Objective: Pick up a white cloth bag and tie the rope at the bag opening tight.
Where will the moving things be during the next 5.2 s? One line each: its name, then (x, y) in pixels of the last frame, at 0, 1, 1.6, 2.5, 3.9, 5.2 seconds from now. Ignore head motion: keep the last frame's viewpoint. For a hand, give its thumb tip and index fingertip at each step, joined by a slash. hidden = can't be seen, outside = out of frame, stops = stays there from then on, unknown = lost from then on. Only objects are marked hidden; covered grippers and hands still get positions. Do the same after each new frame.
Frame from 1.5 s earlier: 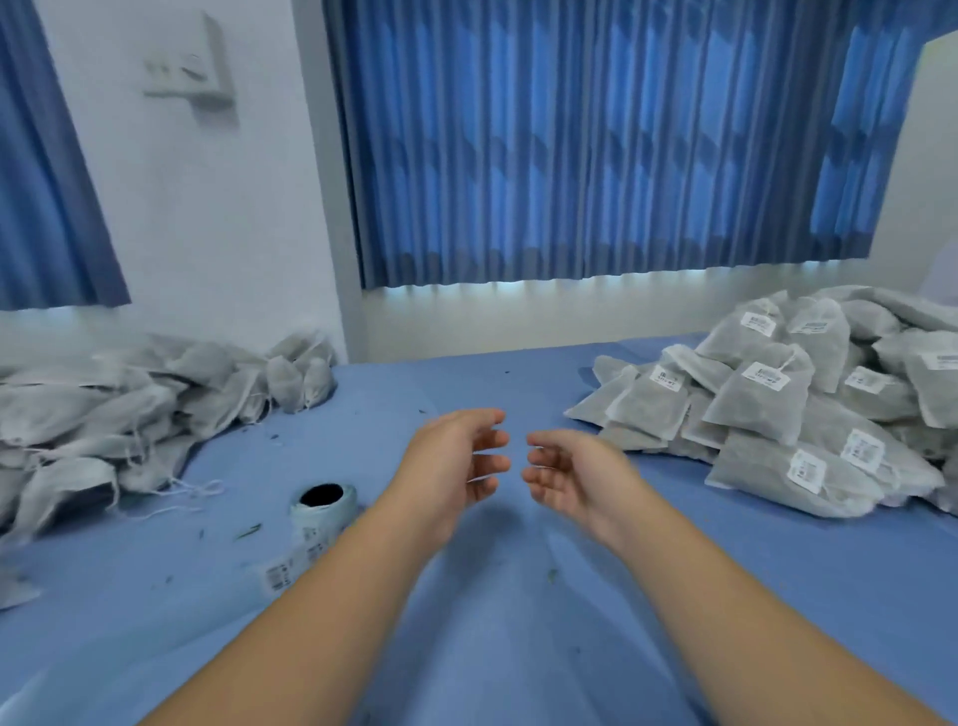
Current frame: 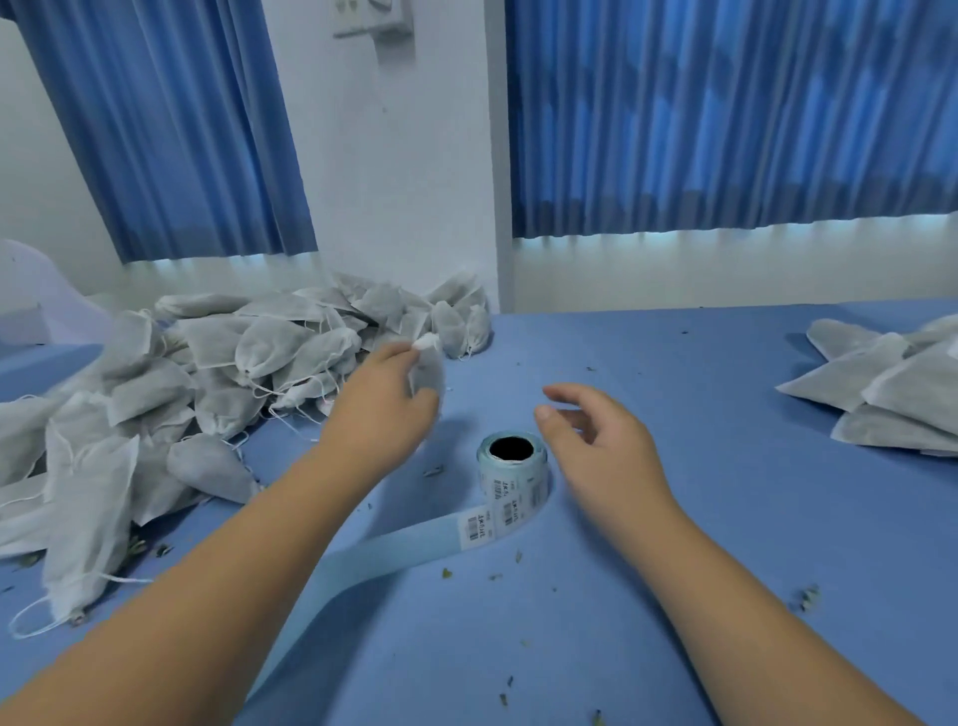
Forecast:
white drawstring cloth bag: (425, 368) (590, 405) (695, 476) (668, 490) (632, 618) (627, 621)
left hand: (420, 384)/(420, 349) (610, 396)/(596, 380) (706, 482)/(751, 503) (699, 478)/(718, 515) (677, 475)/(680, 497) (696, 482)/(693, 500)
right hand: (539, 405)/(539, 389) (625, 378)/(604, 402) (750, 426)/(760, 454) (738, 462)/(731, 494) (686, 478)/(692, 489) (711, 489)/(709, 505)

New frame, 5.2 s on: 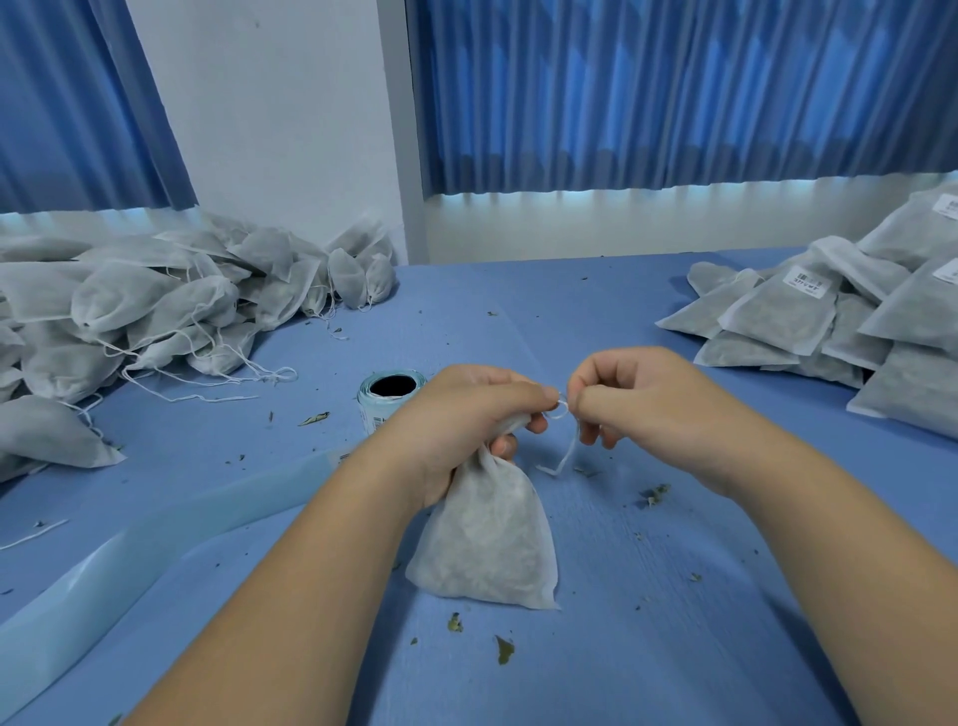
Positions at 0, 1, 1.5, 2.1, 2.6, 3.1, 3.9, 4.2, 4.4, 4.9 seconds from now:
white drawstring cloth bag: (488, 531) (502, 531) (493, 542) (491, 541) (503, 534) (502, 532) (504, 510) (507, 510) stops
left hand: (554, 397)/(551, 413) (543, 383)/(539, 403) (551, 391)/(547, 423) (545, 390)/(544, 413) (540, 381)/(536, 412) (553, 384)/(553, 407) (533, 357)/(534, 381) stops
right hand: (568, 402)/(564, 416) (559, 399)/(549, 412) (556, 397)/(555, 416) (550, 397)/(555, 407) (542, 390)/(542, 412) (560, 391)/(559, 409) (597, 363)/(598, 372) (593, 335)/(577, 358) (578, 352)/(604, 388) (588, 353)/(627, 370)

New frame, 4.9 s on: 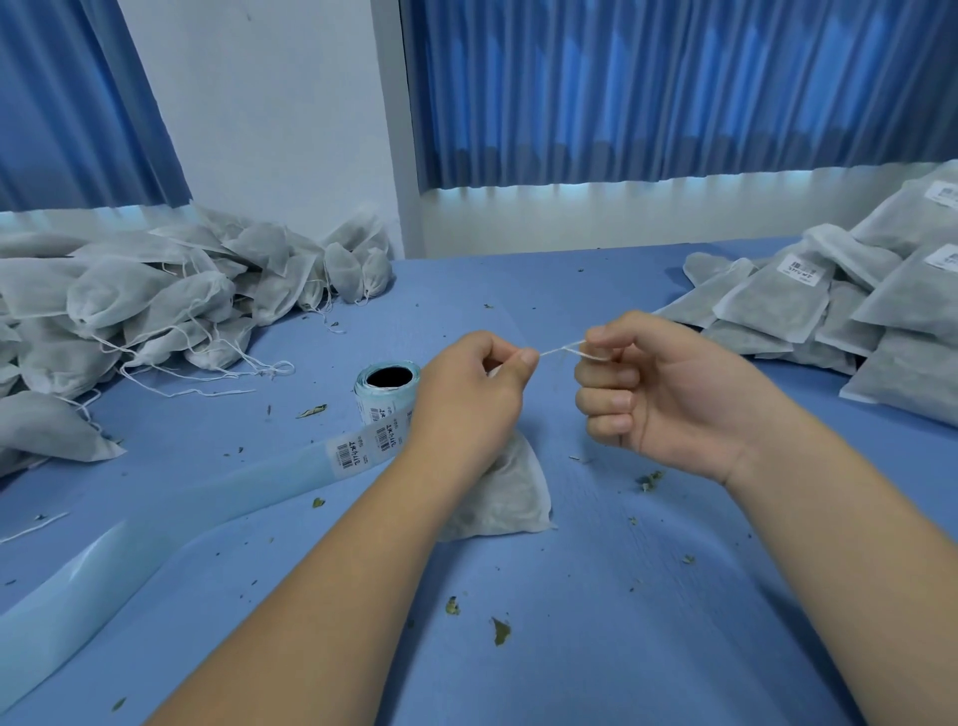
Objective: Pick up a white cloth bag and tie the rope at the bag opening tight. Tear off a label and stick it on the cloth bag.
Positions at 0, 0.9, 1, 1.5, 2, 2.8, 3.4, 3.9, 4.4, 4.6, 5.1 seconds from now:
white drawstring cloth bag: (507, 491) (560, 456) (551, 445) (550, 432) (511, 450) (278, 516) (288, 529) (274, 525) stops
white barcode label: (347, 454) (347, 454) (347, 454) (347, 454) (347, 454) hidden hidden (347, 475) (381, 474) (415, 473) (429, 479)
left hand: (527, 345)/(526, 368) (578, 401)/(556, 418) (568, 381)/(543, 404) (552, 345)/(548, 389) (494, 388)/(483, 409) (216, 457)/(209, 503) (235, 462)/(242, 497) (215, 474)/(207, 516) (211, 470)/(209, 511) (223, 465)/(221, 507) (219, 465)/(226, 501)
right hand: (581, 340)/(619, 356) (618, 293)/(648, 297) (562, 350)/(580, 353) (560, 386)/(542, 393) (534, 401)/(499, 399) (339, 472)/(309, 445) (351, 461)/(334, 468) (367, 474)/(355, 452) (391, 464)/(371, 453) (429, 465)/(388, 443) (447, 476)/(387, 433)

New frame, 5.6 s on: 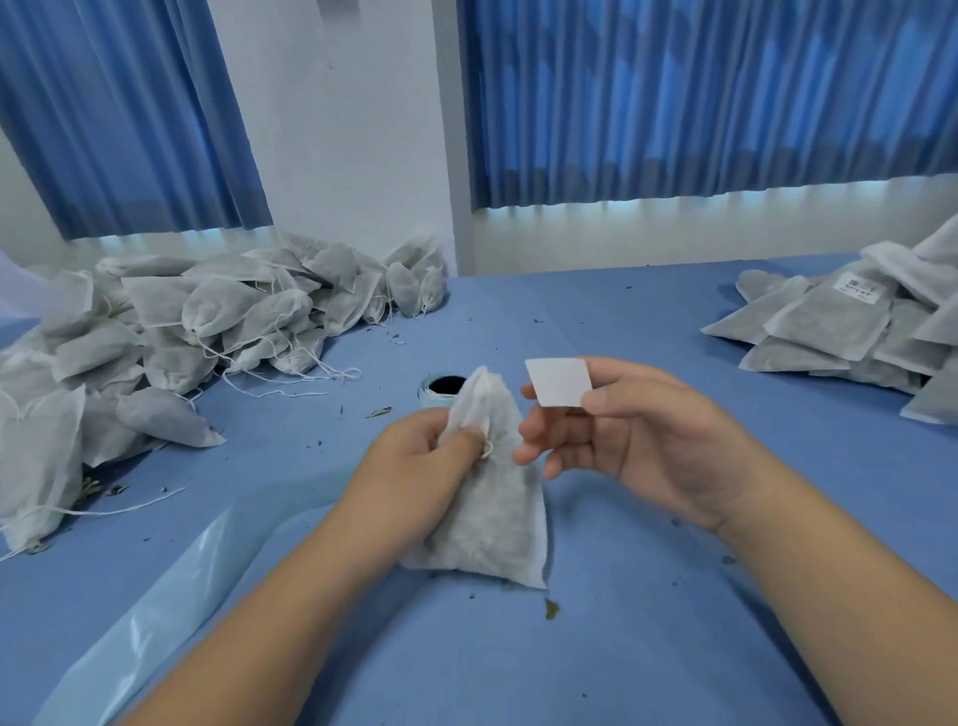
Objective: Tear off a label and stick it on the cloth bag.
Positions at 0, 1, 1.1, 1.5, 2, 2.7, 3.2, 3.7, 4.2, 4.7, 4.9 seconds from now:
white drawstring cloth bag: (491, 494) (539, 509) (538, 509) (525, 510) (514, 502) (538, 507) (580, 486) (875, 441) outside hidden hidden
white barcode label: (558, 382) (536, 400) (536, 400) (533, 431) (525, 441) (546, 447) (587, 424) (886, 369) outside hidden hidden
left hand: (484, 426)/(473, 461) (547, 458)/(565, 451) (544, 454)/(561, 451) (536, 457)/(549, 451) (526, 417)/(554, 428) (541, 407)/(553, 438) (573, 386)/(609, 420) (881, 366)/(889, 378) outside (900, 241)/(915, 249) (765, 244)/(780, 247)
right hand: (577, 409)/(523, 401) (561, 415)/(539, 404) (567, 413)/(538, 404) (568, 426)/(533, 428) (574, 459)/(508, 441) (537, 433)/(553, 449) (570, 409)/(565, 432) (907, 367)/(846, 390) outside outside (796, 291)/(796, 290)

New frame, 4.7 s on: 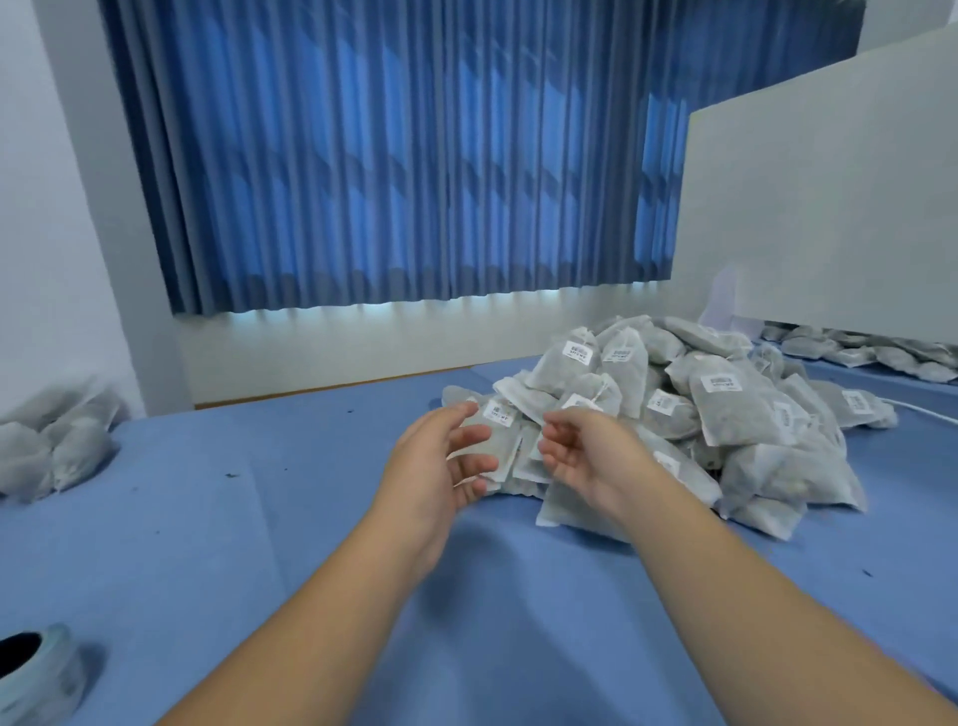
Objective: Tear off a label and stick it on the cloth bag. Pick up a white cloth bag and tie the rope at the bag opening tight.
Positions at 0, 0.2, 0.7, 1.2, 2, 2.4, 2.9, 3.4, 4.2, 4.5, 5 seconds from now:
white drawstring cloth bag: outside outside outside outside outside outside (138, 480) (221, 553) outside outside (170, 701)
left hand: (470, 409)/(484, 413) (372, 421)/(388, 420) outside outside outside outside (122, 514)/(144, 481) (183, 549)/(194, 522) (120, 575)/(175, 550) (191, 601)/(243, 586) (241, 584)/(249, 620)
right hand: (541, 422)/(544, 425) (424, 447)/(422, 447) (101, 552)/(73, 547) outside (6, 598)/outside (3, 591)/outside (157, 508)/(155, 493) (252, 534)/(232, 563) (189, 551)/(182, 615) (229, 527)/(207, 585) (297, 497)/(315, 540)

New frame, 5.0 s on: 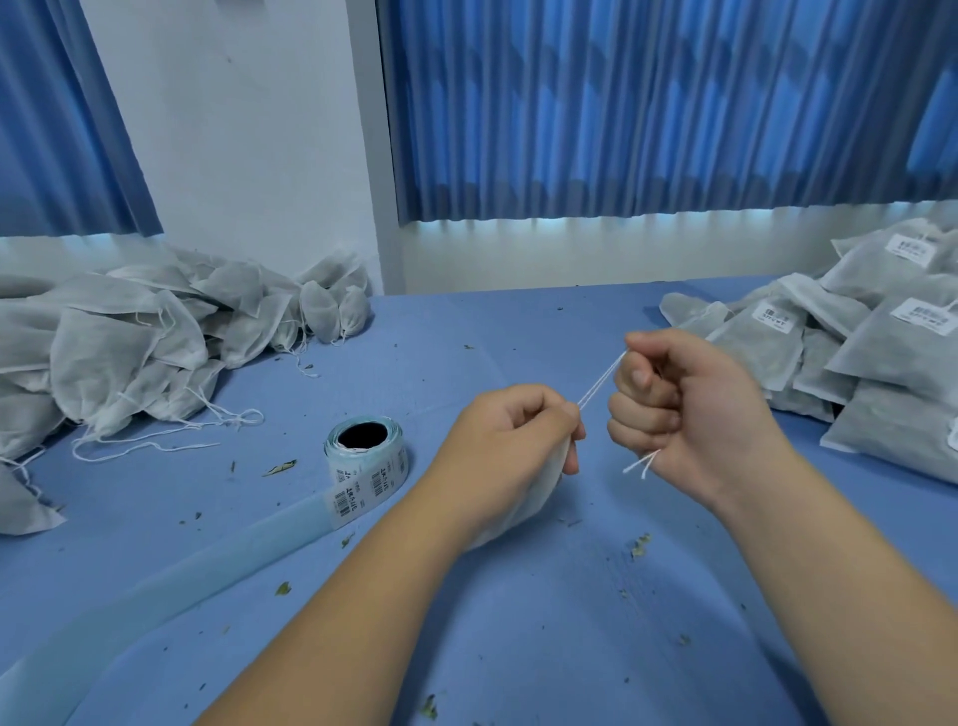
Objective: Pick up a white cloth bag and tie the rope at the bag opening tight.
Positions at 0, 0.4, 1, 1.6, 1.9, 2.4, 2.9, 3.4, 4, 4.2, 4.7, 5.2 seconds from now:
white drawstring cloth bag: (531, 491) (489, 490) (503, 530) (477, 506) (477, 512) (469, 526) (463, 524) (463, 519) (457, 554) (457, 564) (466, 549) (469, 538)
left hand: (577, 413)/(590, 445) (539, 393)/(561, 419) (588, 445)/(606, 483) (536, 399)/(537, 429) (547, 406)/(546, 438) (566, 430)/(552, 456) (562, 445)/(559, 446) (560, 415)/(549, 423) (557, 425)/(544, 443) (558, 432)/(543, 450) (550, 407)/(545, 437) (550, 419)/(551, 453)
right hand: (627, 344)/(657, 385) (584, 373)/(581, 398) (591, 387)/(591, 414) (566, 385)/(570, 402) (544, 411)/(545, 428) (557, 442)/(551, 447) (561, 441)/(561, 451) (549, 423)/(557, 414) (566, 435)/(542, 433) (566, 442)/(547, 449) (547, 433)/(546, 444) (545, 431)/(547, 446)

